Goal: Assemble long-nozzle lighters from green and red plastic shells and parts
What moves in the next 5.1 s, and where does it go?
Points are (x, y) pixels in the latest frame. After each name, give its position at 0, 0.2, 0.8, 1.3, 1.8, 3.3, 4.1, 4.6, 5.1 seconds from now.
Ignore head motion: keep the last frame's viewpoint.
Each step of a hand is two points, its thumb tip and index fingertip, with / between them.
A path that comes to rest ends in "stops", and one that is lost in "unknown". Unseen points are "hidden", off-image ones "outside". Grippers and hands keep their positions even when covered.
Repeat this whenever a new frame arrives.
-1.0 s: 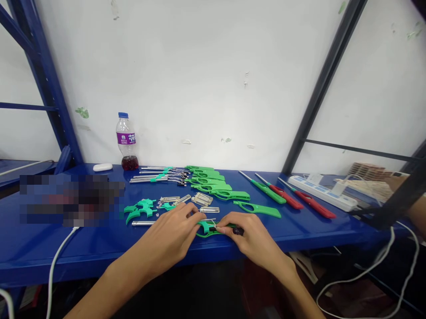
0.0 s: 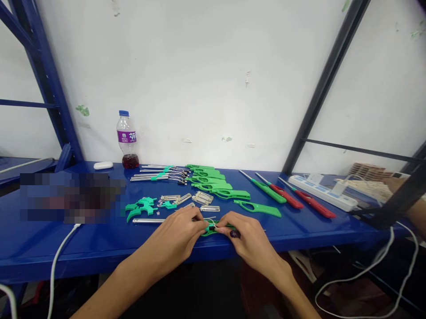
left hand: (200, 227)/(210, 232) (201, 227)/(210, 227) (201, 226)/(212, 226) (200, 227)/(211, 223) (201, 226)/(209, 229) (200, 220)/(211, 213) (193, 224)/(207, 228) stops

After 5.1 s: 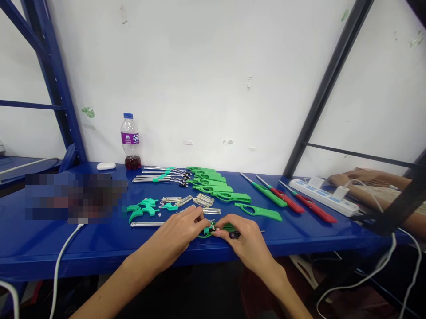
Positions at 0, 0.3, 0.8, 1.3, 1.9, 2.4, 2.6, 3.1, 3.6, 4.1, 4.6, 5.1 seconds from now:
small screwdriver with clear and red handle: (234, 235) (235, 236) (235, 237) (235, 236) (235, 236) (234, 237) (235, 237) (236, 236) (281, 218) (250, 211) (230, 209) hidden
left hand: (196, 225)/(209, 229) (194, 225)/(209, 229) (186, 217)/(199, 221) (187, 220)/(191, 226) (194, 221)/(199, 224) (193, 220)/(199, 227) (193, 219)/(198, 226) (193, 219)/(200, 225) (172, 192)/(176, 165) (178, 199)/(183, 184) (171, 206)/(177, 209) (172, 206)/(174, 206)
right hand: (214, 230)/(216, 231) (215, 231)/(215, 235) (217, 229)/(214, 232) (218, 228)/(212, 220) (218, 228)/(211, 221) (219, 228)/(209, 224) (218, 227)/(209, 224) (220, 225)/(213, 224) (271, 203)/(257, 210) (251, 203)/(248, 211) (230, 207)/(232, 210) (205, 212)/(206, 211)

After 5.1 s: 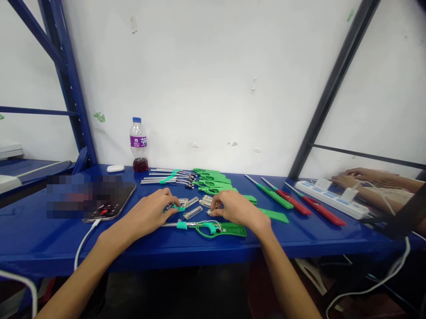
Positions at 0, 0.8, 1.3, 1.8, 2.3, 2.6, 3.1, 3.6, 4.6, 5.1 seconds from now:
clear lighter fuel tank: (214, 213) (212, 219) (210, 219) (205, 205) (197, 204) (196, 206) (197, 206) (195, 204) (225, 189) (222, 209)
left hand: (177, 210)/(178, 209) (167, 208)/(166, 211) (166, 214)/(166, 218) (173, 206)/(171, 210) (187, 208)/(184, 212) (189, 207)/(186, 211) (187, 202)/(187, 206) (181, 194)/(184, 200) (197, 221)/(200, 225) (187, 223)/(192, 231)
right hand: (209, 216)/(210, 215) (210, 221)/(210, 218) (211, 222)/(213, 221) (205, 209)/(202, 207) (198, 208)/(197, 208) (196, 211)/(194, 211) (196, 211)/(195, 213) (189, 211)/(197, 218) (226, 196)/(222, 197) (217, 228)/(225, 220)

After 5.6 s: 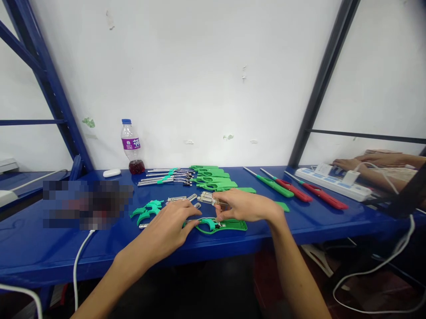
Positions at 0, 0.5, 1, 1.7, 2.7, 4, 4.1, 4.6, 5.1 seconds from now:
clear lighter fuel tank: (220, 205) (221, 203) (214, 193) (223, 195) (219, 209) (220, 213) (219, 213) (220, 215) (220, 210)
left hand: (198, 220)/(202, 217) (201, 221)/(204, 224) (202, 220)/(205, 226) (205, 211)/(212, 211) (208, 212)/(213, 212) (210, 214)/(215, 216) (210, 214)/(215, 218) (210, 214)/(215, 220) (209, 212)/(212, 216)
right hand: (216, 221)/(222, 214) (219, 216)/(224, 212) (216, 201)/(224, 203) (217, 206)/(229, 205) (216, 217)/(223, 226) (216, 219)/(222, 231) (216, 221)/(221, 232) (215, 224)/(220, 235) (220, 213)/(227, 221)

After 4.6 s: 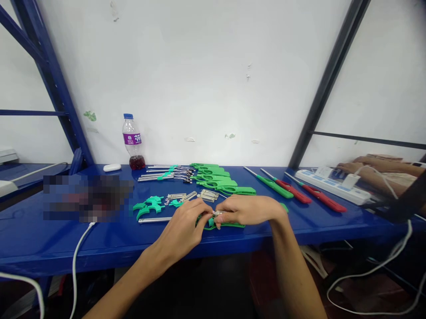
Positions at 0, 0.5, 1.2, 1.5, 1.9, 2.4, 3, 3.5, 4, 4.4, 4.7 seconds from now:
clear lighter fuel tank: (219, 214) (219, 208) (218, 207) (220, 205) (218, 206) (218, 207) (222, 208) (223, 210) (225, 206) (229, 213) (229, 215)
left hand: (209, 212)/(214, 218) (208, 209)/(211, 214) (207, 205)/(210, 211) (208, 204)/(211, 209) (206, 205)/(208, 210) (205, 205)/(207, 211) (192, 211)/(195, 214) (204, 223)/(206, 215) (200, 217)/(206, 225) stops
right hand: (214, 222)/(219, 233) (220, 211)/(226, 219) (215, 216)/(221, 220) (218, 213)/(222, 216) (215, 214)/(223, 219) (214, 215)/(222, 221) (220, 212)/(224, 217) (222, 212)/(220, 215) (221, 213)/(218, 212) (224, 223)/(223, 218) (226, 226)/(225, 220)

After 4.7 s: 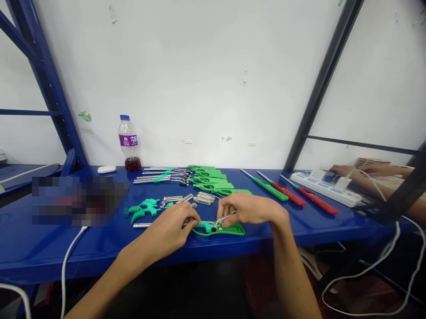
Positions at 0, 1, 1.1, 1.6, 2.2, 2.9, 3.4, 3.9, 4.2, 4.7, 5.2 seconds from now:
clear lighter fuel tank: (226, 218) (226, 221) (226, 221) (223, 216) (223, 223) (223, 226) (222, 227) (226, 222) (226, 222) (226, 222) hidden
green plastic lighter shell half: hidden hidden hidden hidden (263, 206) (263, 206) (263, 206) (263, 206) (263, 206) (263, 198) (220, 219)
left hand: (196, 219)/(200, 228) (205, 234)/(202, 230) (203, 229)/(201, 230) (194, 217)/(197, 225) (196, 219)/(202, 224) (193, 219)/(203, 225) (187, 220)/(203, 224) (203, 234)/(216, 222) (202, 228)/(215, 223) (201, 224)/(213, 215) (185, 210)/(190, 204)
right hand: (223, 229)/(221, 223) (225, 231)/(223, 224) (224, 231)/(223, 224) (220, 226)/(218, 221) (219, 229)/(217, 226) (220, 228)/(210, 221) (224, 225)/(211, 221) (228, 225)/(219, 207) (264, 208)/(259, 202) (275, 207)/(271, 201) (225, 223)/(221, 219)

